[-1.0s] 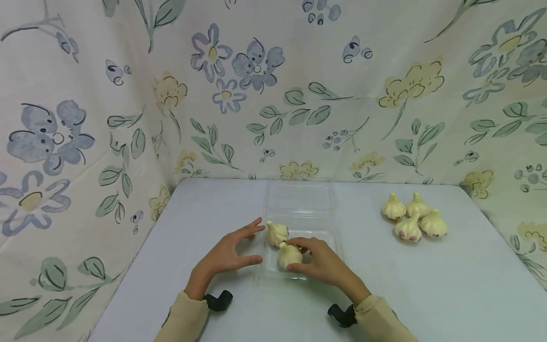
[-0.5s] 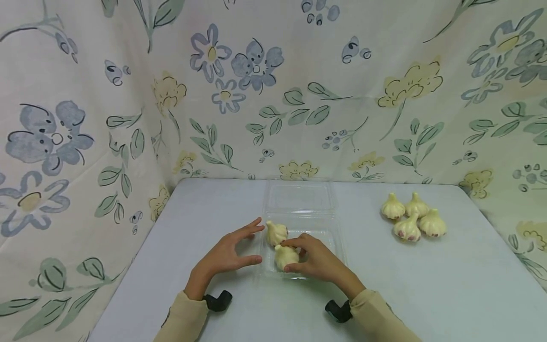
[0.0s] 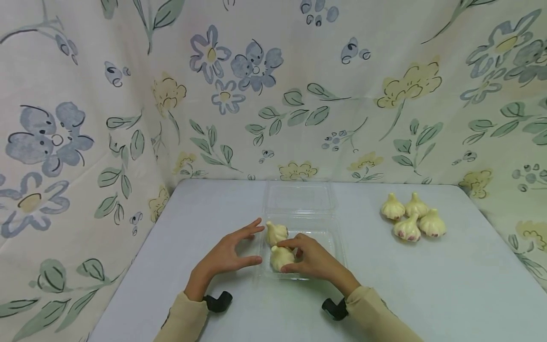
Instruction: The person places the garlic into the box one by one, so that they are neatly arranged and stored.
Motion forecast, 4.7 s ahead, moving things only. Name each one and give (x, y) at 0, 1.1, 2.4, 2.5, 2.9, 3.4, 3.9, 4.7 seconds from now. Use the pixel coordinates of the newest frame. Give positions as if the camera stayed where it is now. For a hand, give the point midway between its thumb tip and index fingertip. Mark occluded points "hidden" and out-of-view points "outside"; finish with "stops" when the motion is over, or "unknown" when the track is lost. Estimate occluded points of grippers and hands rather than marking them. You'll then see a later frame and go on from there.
right hand: (277, 260) (275, 258) (286, 257) (292, 254) (309, 247) (319, 242) (339, 235) (372, 226)

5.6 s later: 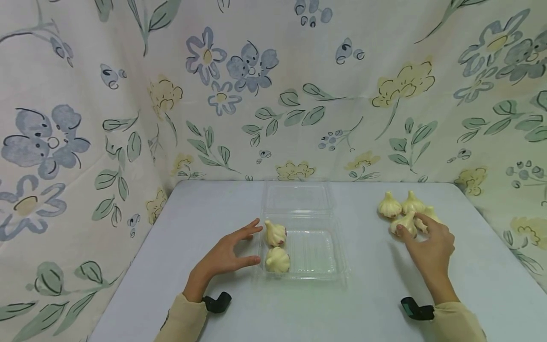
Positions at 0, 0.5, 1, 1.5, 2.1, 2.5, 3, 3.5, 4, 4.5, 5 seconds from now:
garlic bulb: (403, 226) (403, 226) (403, 226) (403, 225) (403, 225) (402, 225) (399, 222) (385, 219) (369, 217) (352, 217) (338, 220)
right hand: (409, 223) (409, 227) (407, 227) (407, 226) (406, 226) (407, 226) (402, 224) (389, 219) (371, 217) (353, 218) (338, 222)

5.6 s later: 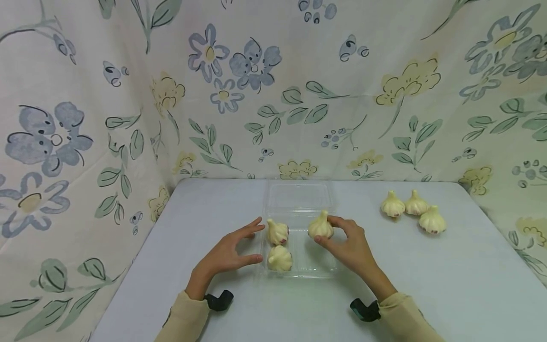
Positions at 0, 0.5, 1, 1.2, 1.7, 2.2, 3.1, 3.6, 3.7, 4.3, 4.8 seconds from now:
garlic bulb: (320, 228) (311, 232) (305, 234) (303, 234) stops
right hand: (320, 230) (310, 235) (302, 237) (301, 236) (299, 237) (300, 235) (301, 233) (317, 224) (324, 221) (363, 218) (390, 220)

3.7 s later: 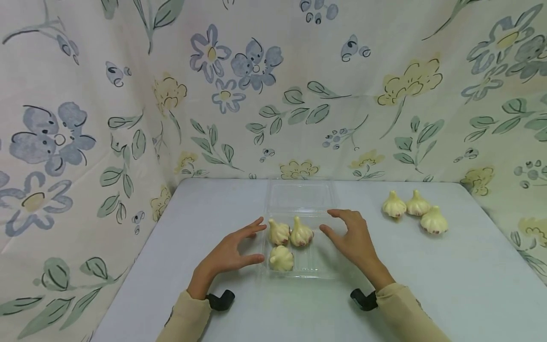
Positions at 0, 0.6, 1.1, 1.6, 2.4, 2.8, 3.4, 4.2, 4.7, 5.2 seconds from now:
garlic bulb: (433, 221) (433, 221) (433, 221) (433, 221) (433, 221) (435, 221) (433, 221) (436, 218) (428, 211) (412, 206)
right hand: (325, 222) (364, 218) (391, 220) (413, 218) (441, 218) (440, 217) (435, 220) (438, 217) (430, 210) (415, 205)

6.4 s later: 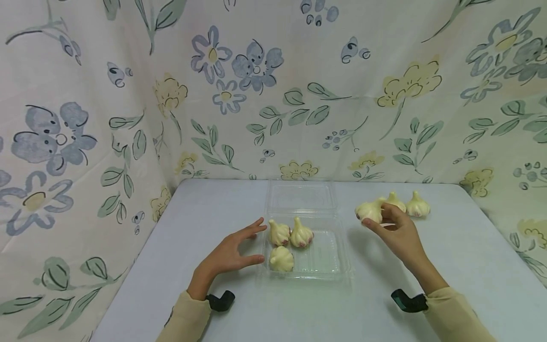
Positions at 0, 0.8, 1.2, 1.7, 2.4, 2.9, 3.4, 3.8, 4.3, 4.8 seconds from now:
garlic bulb: (369, 212) (339, 224) (332, 231) (328, 235) stops
right hand: (370, 213) (342, 226) (332, 233) (325, 237) (322, 239) (321, 237) (321, 237) (322, 237) (325, 233) (333, 228)

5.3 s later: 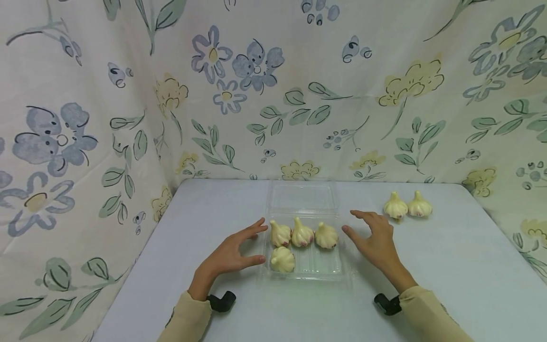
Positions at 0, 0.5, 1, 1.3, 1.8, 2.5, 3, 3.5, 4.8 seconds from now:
garlic bulb: (396, 207) (396, 207) (396, 207) (396, 207) (395, 206) (394, 205) (395, 205) (395, 205) (373, 204)
right hand: (348, 222) (368, 216) (386, 211) (396, 210) (398, 208) (395, 206) (394, 207) (394, 206) (376, 204)

